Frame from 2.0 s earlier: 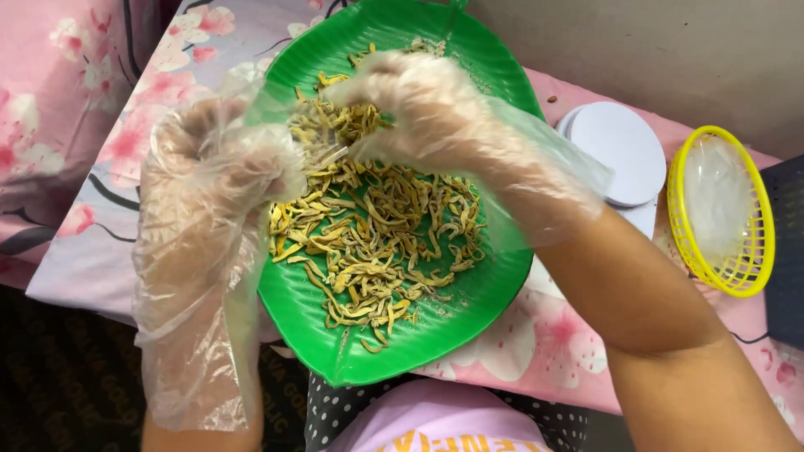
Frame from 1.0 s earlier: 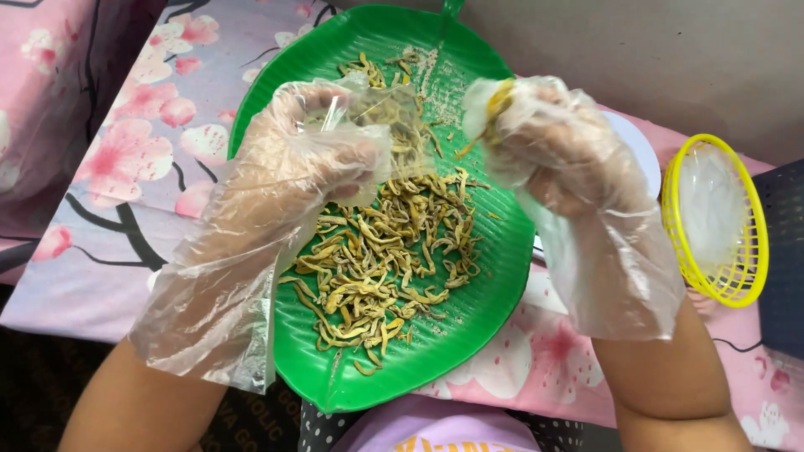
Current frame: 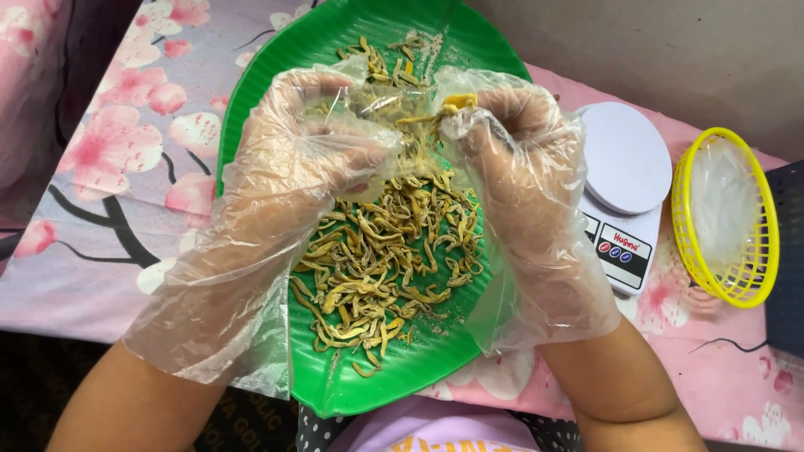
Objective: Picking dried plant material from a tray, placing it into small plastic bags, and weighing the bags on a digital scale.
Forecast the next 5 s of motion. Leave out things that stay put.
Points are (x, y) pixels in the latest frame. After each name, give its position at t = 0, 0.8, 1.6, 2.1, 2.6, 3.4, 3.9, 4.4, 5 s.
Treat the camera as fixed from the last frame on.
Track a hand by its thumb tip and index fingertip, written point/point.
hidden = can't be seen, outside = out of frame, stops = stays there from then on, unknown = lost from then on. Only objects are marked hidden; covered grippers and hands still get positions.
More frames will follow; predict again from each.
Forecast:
small clear plastic bag: (377, 128) (409, 191) (387, 150) (396, 147) (403, 146) (414, 154) (405, 145) (410, 162) (417, 156)
pinch of dried yellow plant strips: (450, 107) (464, 146) (453, 119) (452, 122) (423, 126) (430, 135) (420, 127) (414, 152) (426, 170)
left hand: (381, 152)/(346, 88) (391, 219)/(402, 148) (391, 194)/(372, 117) (393, 186)/(374, 115) (392, 132)/(372, 115) (388, 143)/(410, 128) (371, 125)/(411, 113) (415, 200)/(448, 188) (399, 170)/(447, 176)
right hand: (456, 117)/(474, 114) (469, 163)/(464, 141) (452, 127)/(474, 120) (454, 127)/(467, 134) (461, 120)/(430, 120) (456, 144)/(460, 141) (457, 155)/(435, 148) (481, 188)/(438, 151) (469, 188)/(448, 161)

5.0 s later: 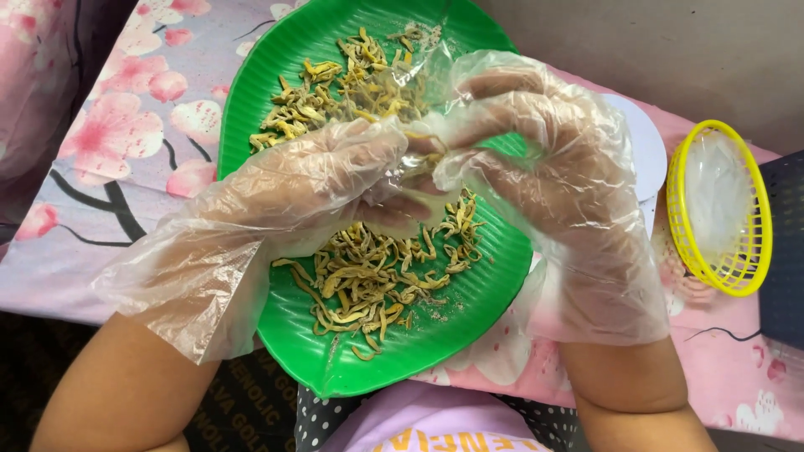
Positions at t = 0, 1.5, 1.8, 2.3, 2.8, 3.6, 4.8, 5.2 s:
small clear plastic bag: (412, 138) (403, 131) (408, 138) (397, 139) (395, 144) (402, 146) (415, 114) (422, 131)
pinch of dried yellow plant strips: (421, 153) (384, 153) (391, 161) (378, 158) hidden hidden hidden hidden
small pinch of dried plant strips: hidden (501, 126) (480, 101) (421, 128) hidden hidden hidden hidden
small pinch of dried plant strips: hidden hidden hidden hidden hidden hidden (447, 187) (498, 142)
left hand: (394, 151)/(442, 161) (373, 125)/(382, 113) (386, 132)/(399, 124) (372, 109)/(385, 118) (361, 111)/(410, 120) (404, 175)/(389, 158) (381, 148)/(379, 113) (390, 146)/(383, 121)
right hand: (463, 166)/(442, 142) (510, 126)/(510, 114) (495, 116)/(498, 128) (458, 110)/(448, 124) (449, 122)/(436, 123) (452, 138)/(438, 127) (448, 197)/(446, 184) (499, 151)/(498, 140)

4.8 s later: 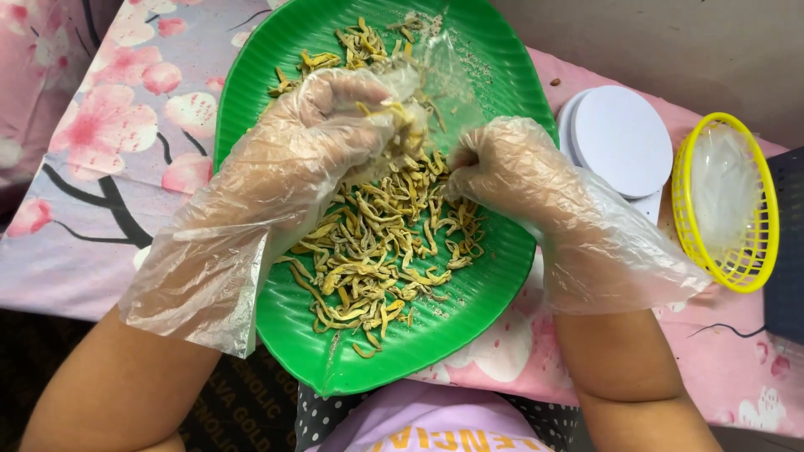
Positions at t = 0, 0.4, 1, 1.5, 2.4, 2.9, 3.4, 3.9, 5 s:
small clear plastic bag: (418, 107) (426, 124) (424, 132) (426, 114) (482, 167) (616, 195) (698, 168) (717, 127) (674, 133)
small pinch of dried plant strips: (450, 182) (503, 135) (471, 108) (428, 135) hidden hidden hidden hidden hidden
left hand: (383, 142)/(381, 105) (392, 139)/(385, 113) (402, 156)/(400, 125) (395, 134)/(388, 111) (484, 214)/(460, 188) (585, 220)/(555, 239) (707, 221)/(650, 216) (642, 184)/(624, 170) (628, 146)/(607, 149)
right hand: (450, 192)/(449, 178) (504, 144)/(502, 133) (481, 113)/(477, 119) (500, 84)/(478, 94) (529, 138)/(521, 134) (709, 160)/(681, 173) (760, 169)/(773, 131) (754, 125)/(766, 116) (788, 103)/(781, 100)

